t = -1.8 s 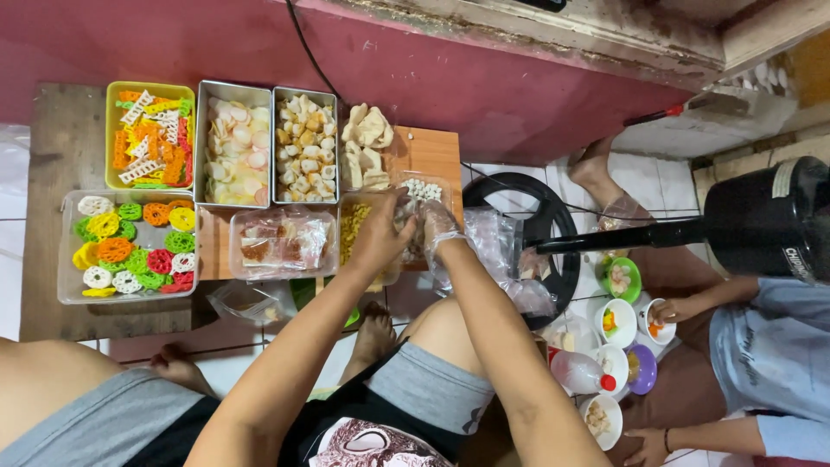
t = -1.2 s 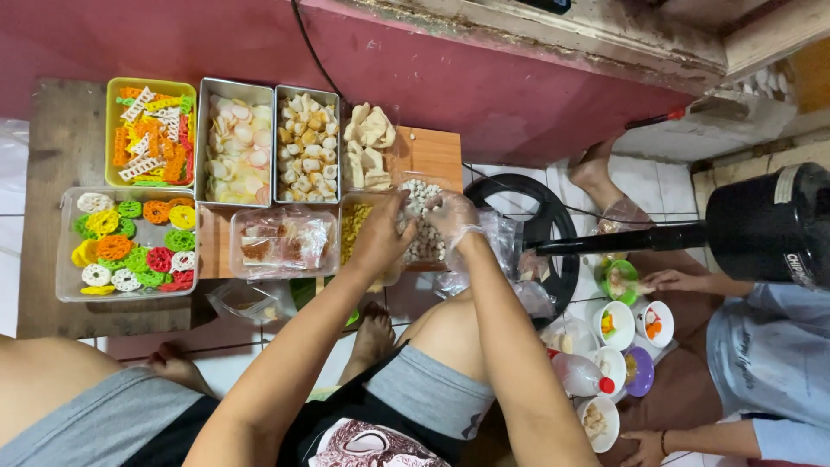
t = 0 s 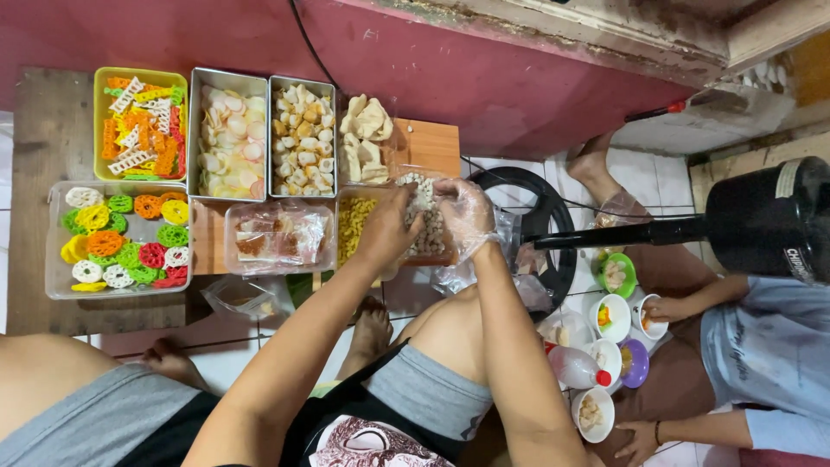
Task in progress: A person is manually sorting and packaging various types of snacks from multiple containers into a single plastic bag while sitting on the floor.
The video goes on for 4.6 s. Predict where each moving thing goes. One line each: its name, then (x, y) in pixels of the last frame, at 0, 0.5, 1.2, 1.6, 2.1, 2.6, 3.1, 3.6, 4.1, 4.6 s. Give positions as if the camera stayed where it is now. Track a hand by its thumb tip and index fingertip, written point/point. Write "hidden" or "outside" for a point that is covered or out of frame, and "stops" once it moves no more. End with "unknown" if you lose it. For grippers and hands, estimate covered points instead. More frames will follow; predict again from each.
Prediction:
handful of small white snack balls: hidden hidden hidden (420, 201) (398, 195) (355, 210) (304, 222) (268, 247) (277, 301) (233, 291)
left hand: (418, 219)/(414, 188) (409, 209)/(400, 177) (412, 219)/(407, 185) (411, 218)/(409, 183) (391, 212)/(385, 184) (354, 224)/(350, 197) (299, 239)/(302, 212) (274, 264)/(274, 234) (270, 298)/(271, 288) (221, 291)/(218, 286)
right hand: (436, 203)/(434, 191) (417, 227)/(415, 219) (416, 188)/(421, 184) (407, 208)/(412, 198) (408, 201)/(412, 197) (373, 213)/(379, 215) (321, 231)/(321, 215) (282, 248)/(278, 241) (288, 296)/(291, 286) (246, 286)/(248, 278)

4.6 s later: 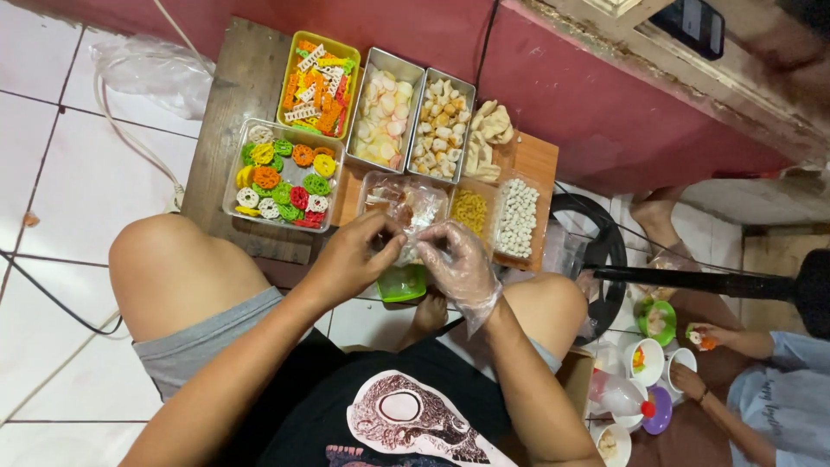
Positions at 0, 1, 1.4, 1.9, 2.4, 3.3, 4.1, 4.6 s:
clear plastic bag of mixed snacks: hidden (350, 264) (352, 262) (391, 235) (397, 226) (415, 209) (400, 182) (417, 201)
handful of small white snack balls: (406, 248) hidden hidden (396, 240) (406, 226) (422, 216) (399, 172) (415, 198)
left hand: (401, 245)/(397, 240) (339, 232)/(338, 223) (337, 231)/(336, 222) (356, 215)/(368, 232) (344, 235)/(390, 238) (347, 200)/(395, 214) (345, 201)/(318, 141) (331, 206)/(355, 192)
right hand: (416, 246)/(418, 240) (356, 252)/(356, 244) (363, 280)/(365, 278) (432, 228)/(430, 221) (445, 202)/(441, 201) (471, 207)/(475, 194) (466, 216)/(458, 207) (492, 200)/(486, 196)

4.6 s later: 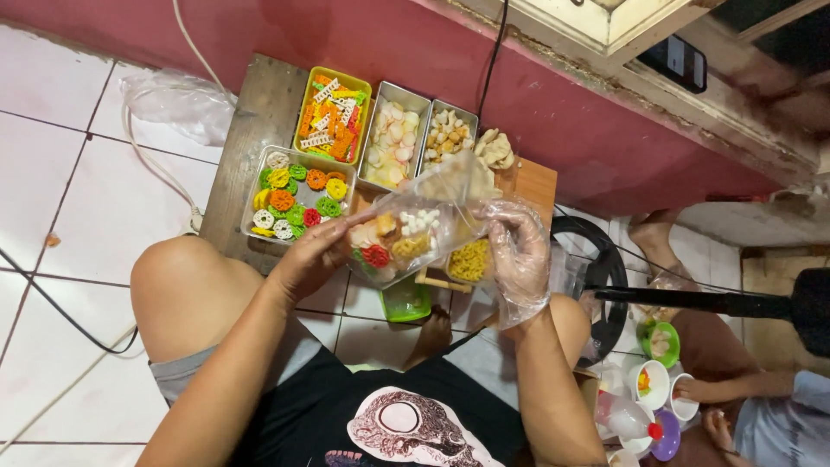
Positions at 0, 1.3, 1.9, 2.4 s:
clear plastic bag of mixed snacks: (418, 223) (422, 229) (400, 257) (391, 261)
handful of small white snack balls: (419, 221) (422, 224) (397, 253) (385, 265)
left hand: (338, 229)/(360, 215) (363, 239)/(374, 228) (372, 243)/(376, 235) (366, 233)/(368, 232)
right hand: (492, 222)/(486, 219) (493, 208)/(499, 216) (454, 230)/(466, 236) (436, 234)/(443, 239)

